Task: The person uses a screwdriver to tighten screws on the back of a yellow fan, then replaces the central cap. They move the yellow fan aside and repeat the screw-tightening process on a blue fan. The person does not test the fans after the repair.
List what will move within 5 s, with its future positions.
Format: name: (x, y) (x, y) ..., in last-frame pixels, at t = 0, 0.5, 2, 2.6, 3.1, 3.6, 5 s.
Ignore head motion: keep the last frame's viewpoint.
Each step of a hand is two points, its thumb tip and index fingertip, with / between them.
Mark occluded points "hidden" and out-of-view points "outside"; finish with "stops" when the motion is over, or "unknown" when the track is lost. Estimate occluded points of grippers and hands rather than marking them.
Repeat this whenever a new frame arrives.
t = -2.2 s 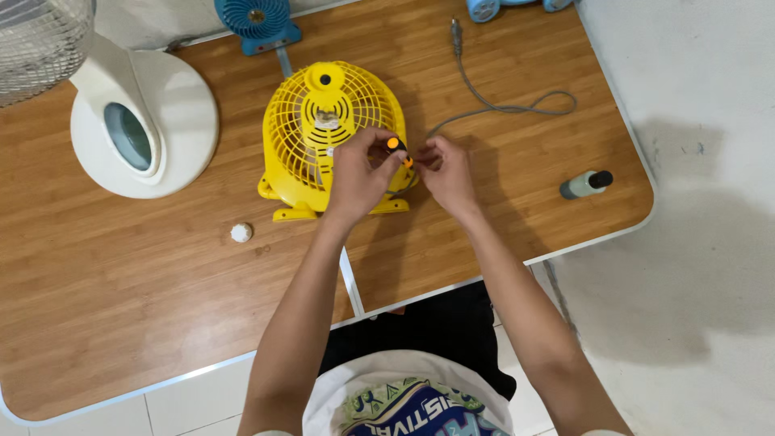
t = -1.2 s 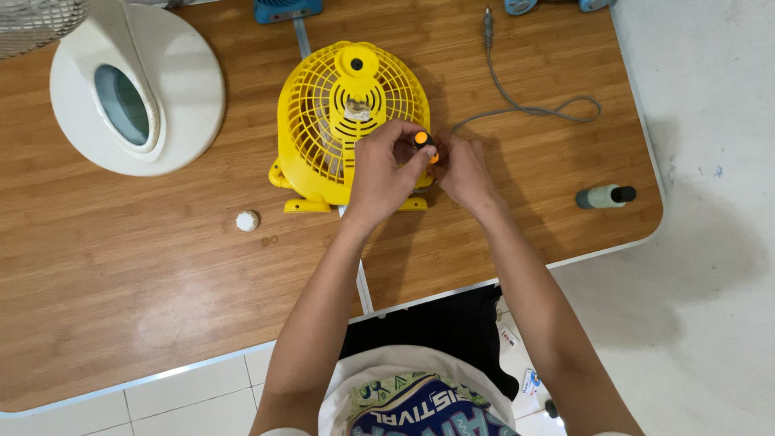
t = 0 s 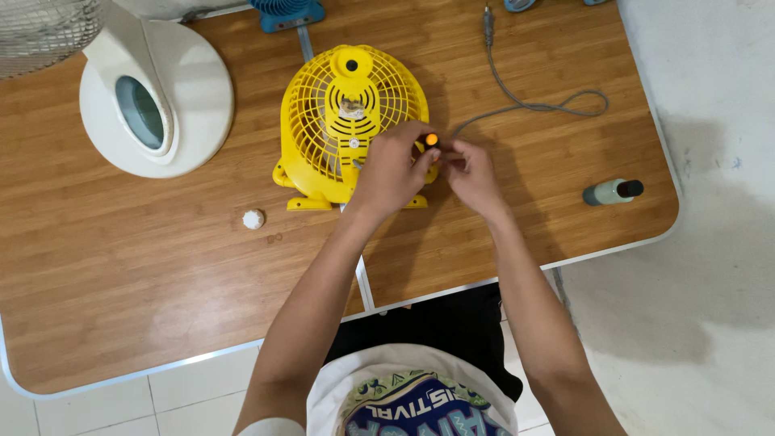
left hand: (436, 152)/(433, 134) (437, 149)/(444, 125) (449, 149)/(450, 127) (439, 151)/(447, 132) (445, 150)/(437, 139) (438, 157)/(451, 128) (453, 154)/(446, 127)

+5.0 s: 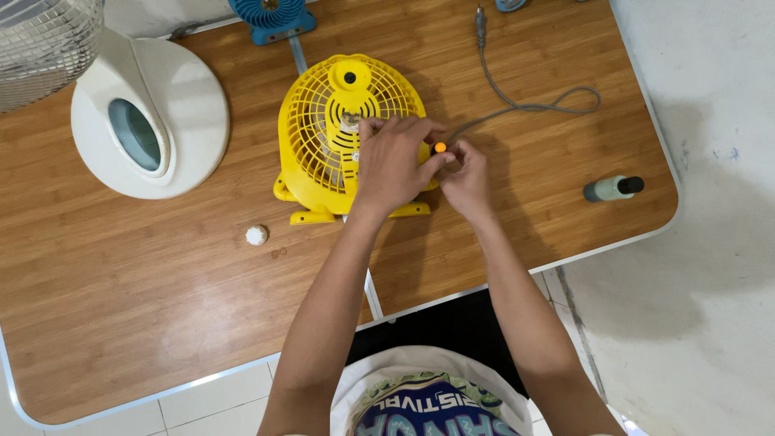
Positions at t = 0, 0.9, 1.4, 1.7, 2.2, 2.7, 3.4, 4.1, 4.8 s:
left hand: (452, 158)/(443, 131) (446, 149)/(447, 140) (448, 153)/(429, 142) (447, 154)/(431, 145) (447, 155)/(448, 145) (447, 155)/(454, 142) stops
right hand: (435, 164)/(443, 161) (435, 161)/(439, 156) (430, 162)/(439, 160) (434, 166)/(427, 158) (435, 159)/(443, 163) (436, 164)/(429, 160) (441, 167)/(442, 166) (451, 169)/(435, 164) (440, 169)/(433, 158)

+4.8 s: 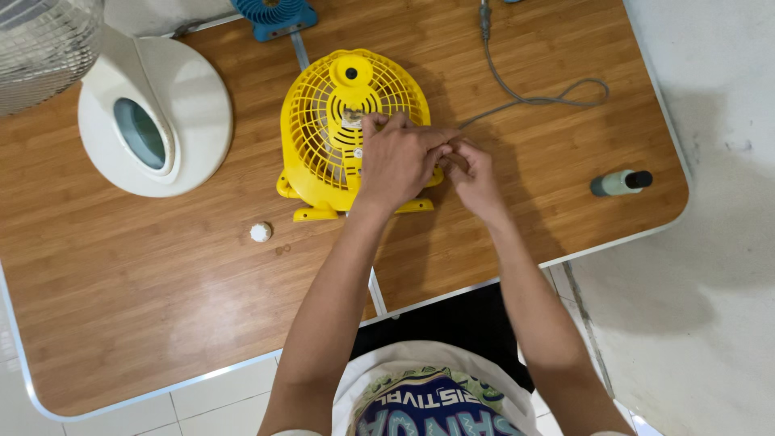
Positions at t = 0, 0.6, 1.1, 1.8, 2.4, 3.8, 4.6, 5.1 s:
left hand: (448, 146)/(454, 133) (452, 148)/(454, 123) (452, 151)/(449, 137) (448, 151)/(451, 136) (443, 148)/(450, 134) (445, 149)/(445, 129) (444, 151)/(449, 143) (432, 156)/(453, 141)

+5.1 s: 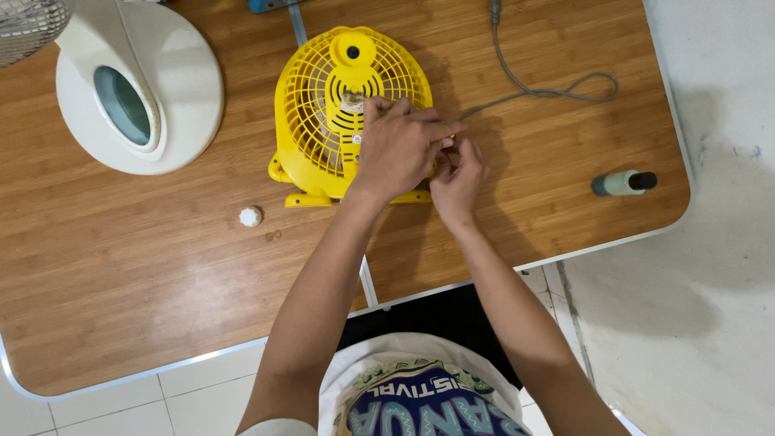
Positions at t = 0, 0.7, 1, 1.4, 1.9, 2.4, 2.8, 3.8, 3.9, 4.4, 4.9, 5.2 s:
left hand: (437, 143)/(460, 127) (450, 135)/(445, 126) (449, 138)/(448, 126) (447, 140)/(450, 127) (449, 134)/(440, 123) (448, 136)/(441, 126) (447, 137)/(445, 126) (447, 136)/(448, 129) (446, 135)/(448, 125) (446, 138)/(450, 132) (444, 142)/(450, 123) (437, 142)/(445, 121)

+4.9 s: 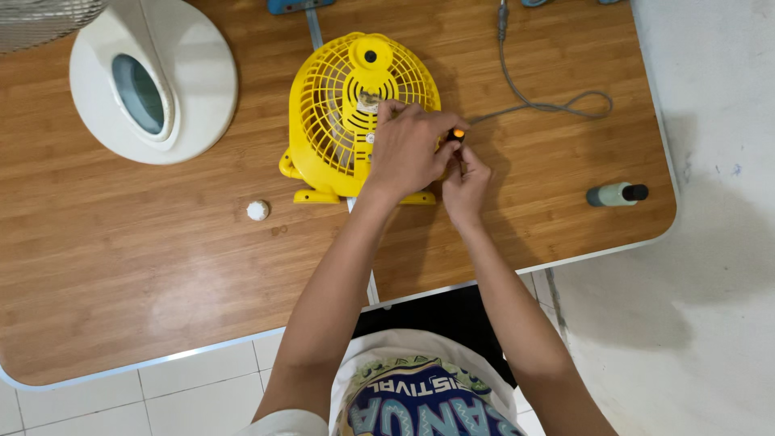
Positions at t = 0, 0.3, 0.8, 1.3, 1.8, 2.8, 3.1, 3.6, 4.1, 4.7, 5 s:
orange and black screwdriver: (457, 138) (450, 138) (391, 139) (294, 198) (286, 233) (290, 237) (293, 238) (275, 245) stops
small white knob cap: (258, 210) (258, 210) (258, 210) (258, 210) (258, 210) (258, 210) (272, 209) (289, 188) (333, 202) (359, 190) (345, 162)
left hand: (453, 146)/(460, 129) (447, 146)/(455, 126) (395, 138)/(386, 112) (308, 205)/(306, 195) (275, 253)/(274, 230) (275, 229)/(254, 208) (278, 217)/(263, 200) (282, 193)/(291, 173) (321, 207)/(334, 175) (346, 197)/(353, 166) (360, 173)/(337, 147)
right hand: (452, 155)/(445, 142) (446, 159)/(440, 141) (408, 159)/(410, 133) (323, 222)/(319, 212) (300, 243)/(304, 232) (303, 238)/(301, 219) (303, 233)/(300, 218) (305, 204)/(300, 193) (342, 213)/(337, 191) (362, 214)/(358, 176) (394, 141)/(397, 102)

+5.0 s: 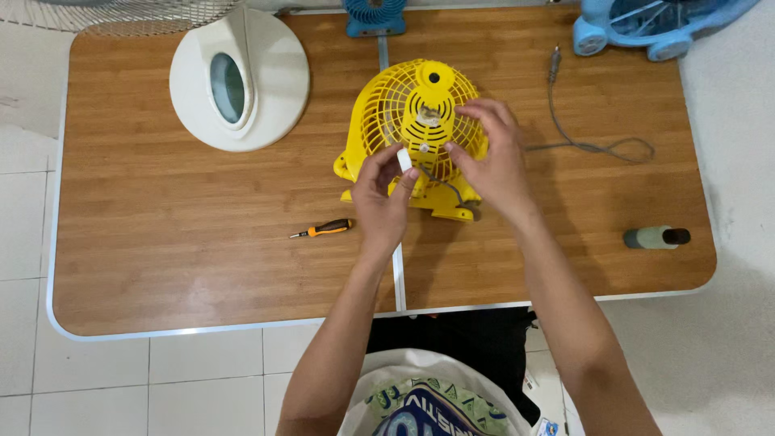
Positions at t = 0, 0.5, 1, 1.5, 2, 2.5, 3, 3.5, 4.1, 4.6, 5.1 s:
small white knob cap: (404, 160) (424, 163) (420, 147) (489, 164) (534, 177) (555, 173) (535, 144) (520, 143) stops
yellow fan: (415, 137) (412, 140) (443, 155) (456, 179) stops
left hand: (416, 171)/(400, 146) (432, 173)/(417, 151) (421, 161)/(419, 133) (483, 182)/(488, 145) (515, 196)/(521, 156) (529, 179)/(537, 150) (528, 157)/(532, 128) (517, 160)/(522, 134) (517, 158)/(514, 140) stops
right hand: (449, 148)/(459, 113) (439, 141)/(461, 106) (457, 160)/(498, 144) (476, 200)/(503, 183) (517, 215)/(547, 170) (533, 187)/(555, 156) (544, 147)/(536, 130) (522, 144)/(520, 136) (524, 146)/(523, 138) (520, 142)/(517, 136) (518, 148)/(517, 149)

